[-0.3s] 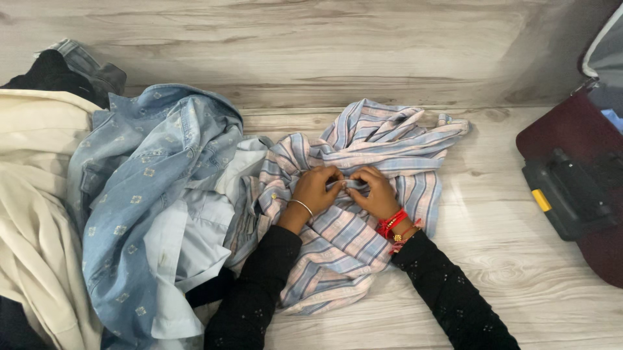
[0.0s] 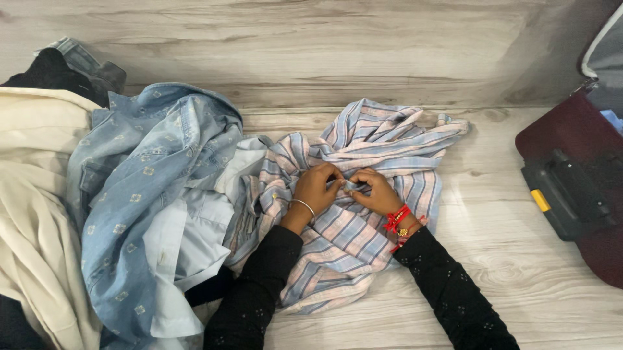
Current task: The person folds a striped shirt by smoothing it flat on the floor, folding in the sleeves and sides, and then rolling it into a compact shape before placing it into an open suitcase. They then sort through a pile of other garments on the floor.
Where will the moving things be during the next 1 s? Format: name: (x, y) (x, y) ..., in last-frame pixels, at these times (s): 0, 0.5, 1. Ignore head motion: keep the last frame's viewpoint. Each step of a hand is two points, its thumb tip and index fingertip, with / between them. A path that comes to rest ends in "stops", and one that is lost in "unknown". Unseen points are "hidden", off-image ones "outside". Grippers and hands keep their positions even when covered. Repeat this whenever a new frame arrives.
left hand: (344, 183)/(339, 179) (345, 188)/(346, 178) (329, 182)/(336, 176)
right hand: (350, 192)/(351, 181) (356, 191)/(356, 180) (414, 156)/(421, 143)

